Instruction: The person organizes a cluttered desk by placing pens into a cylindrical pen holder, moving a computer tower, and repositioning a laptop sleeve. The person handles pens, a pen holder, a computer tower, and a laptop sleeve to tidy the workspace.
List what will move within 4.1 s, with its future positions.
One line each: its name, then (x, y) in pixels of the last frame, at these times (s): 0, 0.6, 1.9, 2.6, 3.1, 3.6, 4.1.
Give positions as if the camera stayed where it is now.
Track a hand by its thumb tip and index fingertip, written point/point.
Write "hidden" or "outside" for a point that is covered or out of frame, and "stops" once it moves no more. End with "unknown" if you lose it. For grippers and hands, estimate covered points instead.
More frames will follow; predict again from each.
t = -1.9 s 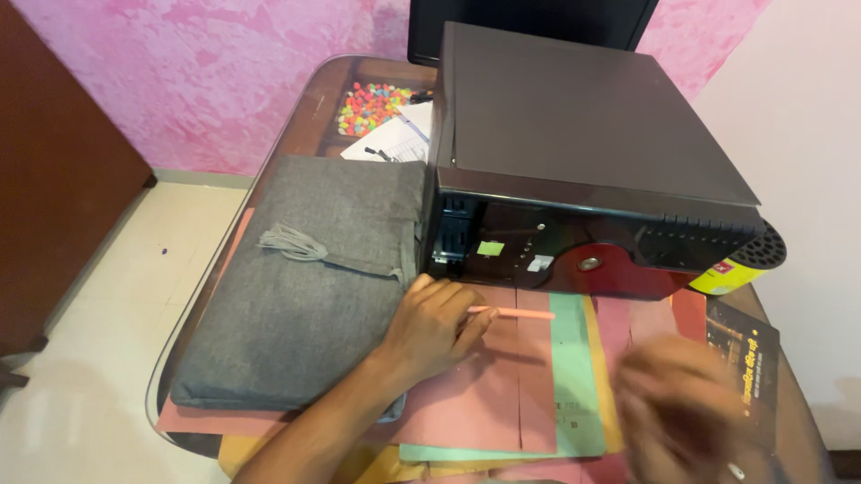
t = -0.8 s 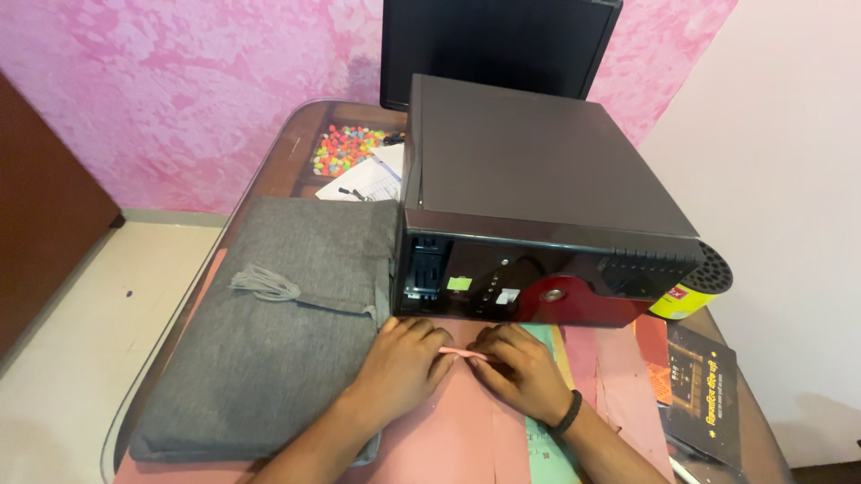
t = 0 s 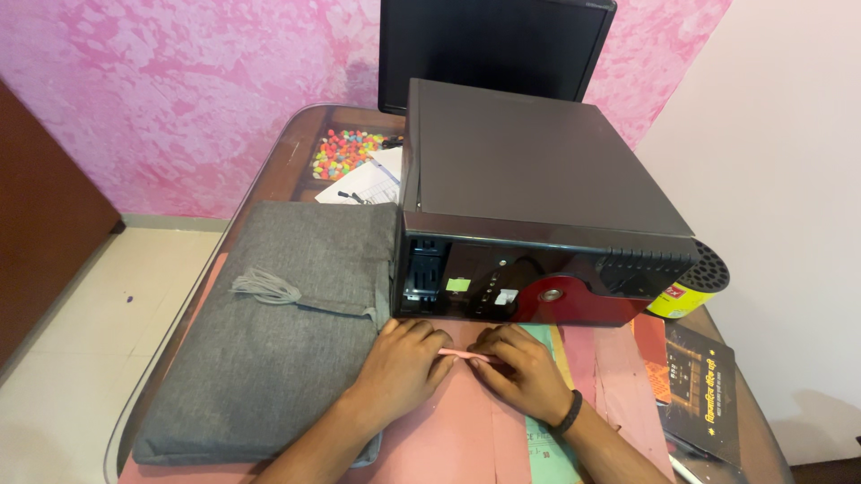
pink pen: (464, 355) (470, 356) (526, 372) (519, 419) (485, 413) (458, 402) (396, 339)
yellow pen holder with black perforated top: (691, 282) (691, 282) (691, 282) (686, 289) (740, 300) (679, 364) (485, 361)
left hand: (451, 362)/(444, 350) (454, 366)/(450, 352) (511, 385)/(518, 366) (506, 431)/(512, 409) (472, 421)/(477, 401) (452, 414)/(455, 392) (403, 343)/(393, 333)
right hand: (474, 366)/(475, 352) (482, 366)/(487, 355) (614, 422)/(618, 398) (667, 299)/(738, 270) (708, 316)/(808, 289) (665, 421)/(781, 332) (494, 425)/(533, 298)

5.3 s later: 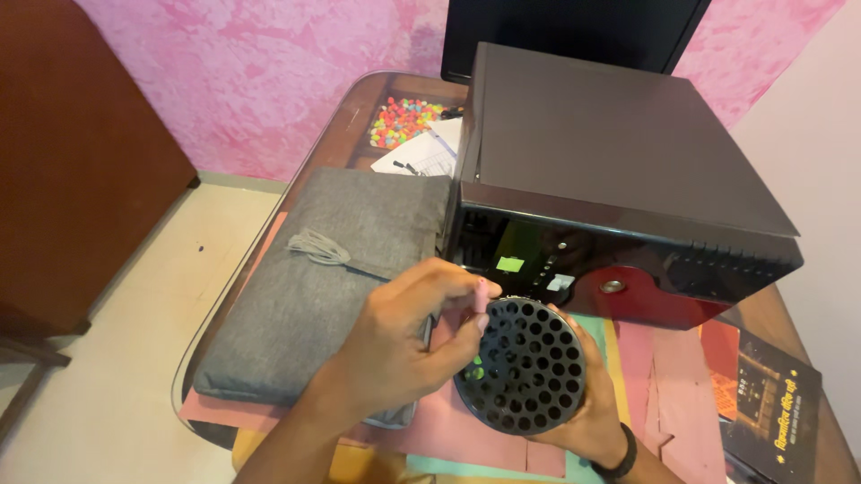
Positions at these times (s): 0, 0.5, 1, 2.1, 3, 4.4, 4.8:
pink pen: (480, 298) (490, 301) (491, 306) (490, 303) (503, 309) (511, 293) (511, 293)
yellow pen holder with black perforated top: (519, 366) (519, 369) (520, 356) (519, 353) (516, 346) (530, 345) (530, 345)
left hand: (482, 320)/(487, 292) (490, 317)/(491, 294) (489, 319)/(489, 304) (489, 312)/(495, 296) (512, 320)/(515, 308) (687, 464)/(689, 451) (672, 463)/(672, 449)
right hand: (513, 436)/(568, 322) (513, 436)/(566, 324) (511, 429)/(564, 315) (508, 427)/(562, 312) (513, 417)/(543, 300) outside outside

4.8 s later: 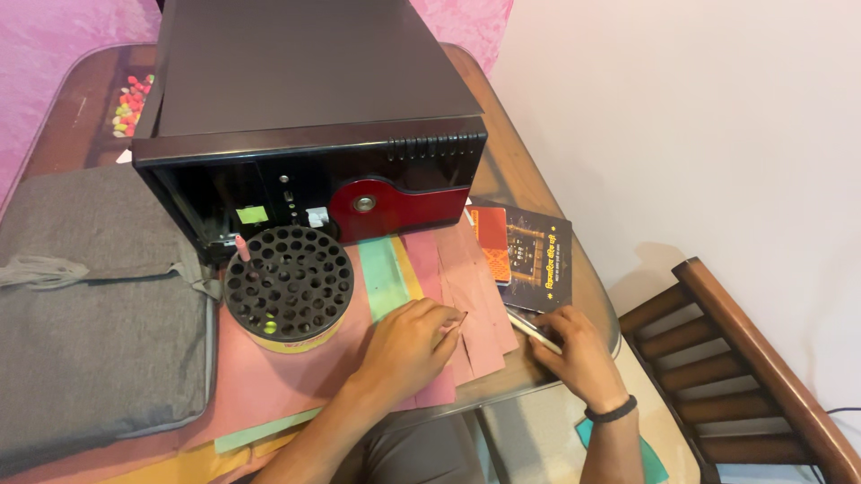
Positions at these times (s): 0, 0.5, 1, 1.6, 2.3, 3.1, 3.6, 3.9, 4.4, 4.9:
white pen with blue tip: (534, 333) (536, 327) (562, 308) (301, 265) (171, 195) (191, 204) (189, 226) (199, 224) stops
dark translucent pen: (537, 324) (541, 321) (557, 304) (138, 292) (258, 192) (277, 198) (239, 210) (239, 204) (158, 192) (171, 178)
left hand: (456, 332)/(454, 321) (452, 337)/(452, 329) (452, 350)/(454, 329) (278, 279)/(265, 271) (195, 222)/(199, 210) (210, 224)/(217, 209) (208, 229)/(226, 226) (213, 233)/(228, 224) (212, 233)/(226, 222) (210, 234)/(222, 217)
right hand: (533, 341)/(538, 322) (563, 343)/(567, 328) (589, 330)/(596, 317) (382, 270)/(384, 255) (383, 220)/(385, 211) (357, 230)/(357, 205) (336, 233)/(333, 218) (335, 228)/(332, 214) (306, 224)/(302, 212) (326, 206)/(323, 192)

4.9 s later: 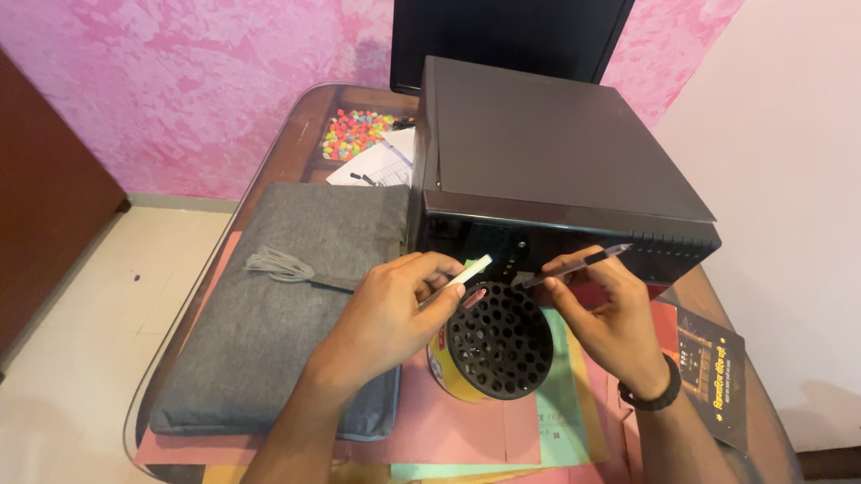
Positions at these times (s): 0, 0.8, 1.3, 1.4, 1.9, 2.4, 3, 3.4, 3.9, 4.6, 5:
yellow pen holder with black perforated top: (492, 343) (492, 343) (492, 343) (492, 343) (492, 343) (492, 343) (505, 354) (495, 355) (502, 357) stops
white pen with blue tip: (460, 277) (465, 279) (463, 279) (463, 279) (462, 281) (467, 279) (474, 282) (469, 311) (489, 346) (491, 327) (532, 336)
dark translucent pen: (573, 265) (542, 282) (524, 281) (526, 281) (524, 279) (532, 297) stops
left hand: (458, 287)/(461, 271) (461, 289)/(464, 273) (460, 290)/(463, 275) (458, 290)/(461, 278) (458, 290)/(463, 277) (457, 292)/(462, 282) (466, 296)/(467, 279) (478, 307)/(485, 290) (482, 337)/(499, 293) (509, 350)/(512, 272) (540, 350)/(556, 282)
right hand: (547, 282)/(546, 268) (522, 292)/(522, 276) (516, 292)/(514, 279) (515, 291)/(515, 280) (517, 287)/(516, 279) (512, 308)/(520, 276) (543, 442)/(535, 304) (513, 421)/(520, 306) (498, 415)/(520, 310) (496, 418)/(531, 310) (498, 420)/(532, 311)

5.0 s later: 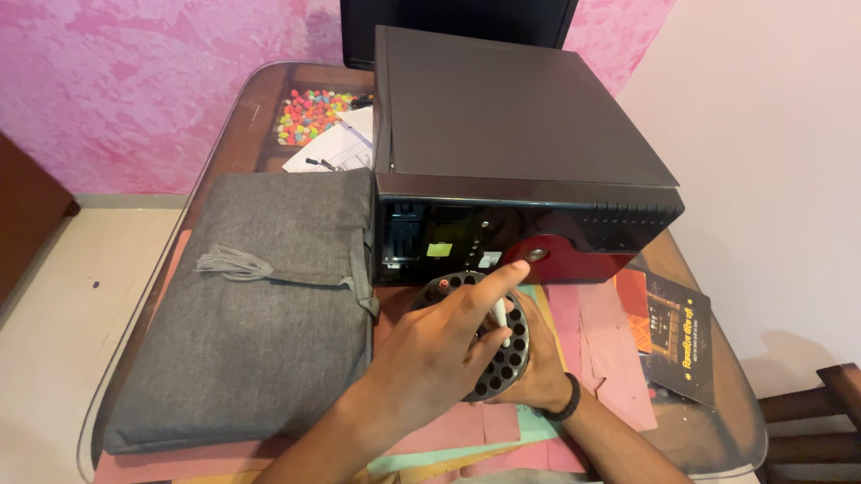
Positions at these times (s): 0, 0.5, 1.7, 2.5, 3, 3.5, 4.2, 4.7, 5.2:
yellow pen holder with black perforated top: (475, 337) (469, 337) (466, 326) (473, 342) (500, 353) (704, 312) (684, 253) (735, 291) (729, 339)
white pen with blue tip: (500, 317) hidden hidden (771, 343) stops
left hand: (505, 335)/(515, 265) (515, 341)/(536, 304) (521, 365)/(549, 342) (480, 319)/(469, 291) (423, 289)/(423, 277) (508, 372)/(507, 352) (499, 409)/(500, 386) (487, 399)/(488, 381) (539, 411)/(554, 350)
right hand: (471, 402)/(501, 292) (474, 400)/(500, 294) (474, 390)/(492, 300) (476, 408)/(501, 293) (514, 418)/(519, 305) (676, 359)/(736, 315) (666, 271)/(713, 253) (712, 319)/(760, 296) (705, 376)/(760, 345)

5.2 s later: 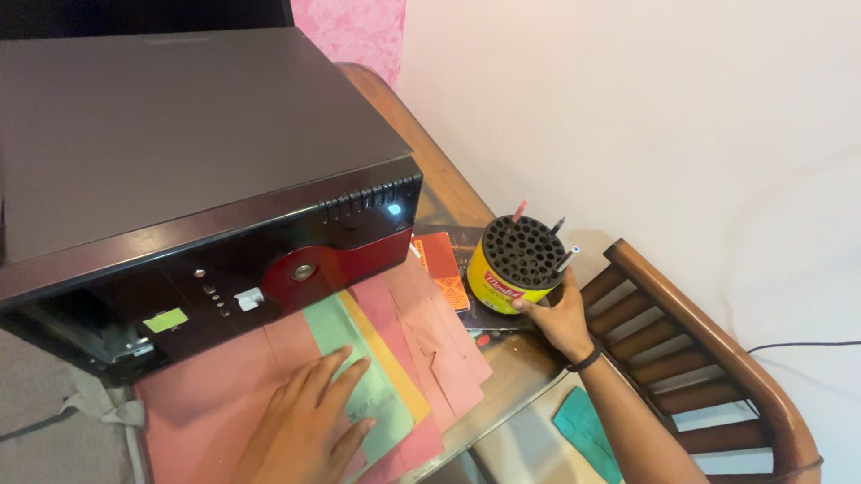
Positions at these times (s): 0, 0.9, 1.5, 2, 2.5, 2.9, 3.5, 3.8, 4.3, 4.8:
yellow pen holder with black perforated top: (517, 265) (493, 279) stops
black and red computer tower: (202, 195) (202, 195) (202, 195) (178, 213) (201, 204) (208, 200) (196, 204) (191, 201) (167, 187) outside
left hand: (368, 425)/(364, 357) (301, 463)/(282, 399) (151, 456)/(116, 410) (148, 360)/(72, 326) (198, 305)/(113, 298) (208, 298)/(132, 292) (196, 308)/(135, 295) (192, 314)/(139, 298) (163, 334)/(83, 317) outside
right hand: (513, 303)/(544, 256) (484, 353)/(545, 284) (253, 372)/(232, 309) (248, 348)/(226, 311) (256, 345)/(237, 302) (274, 325)/(249, 296) (284, 323)/(259, 293) (284, 326)/(262, 297) (272, 337)/(256, 311) (198, 329)/(145, 305)

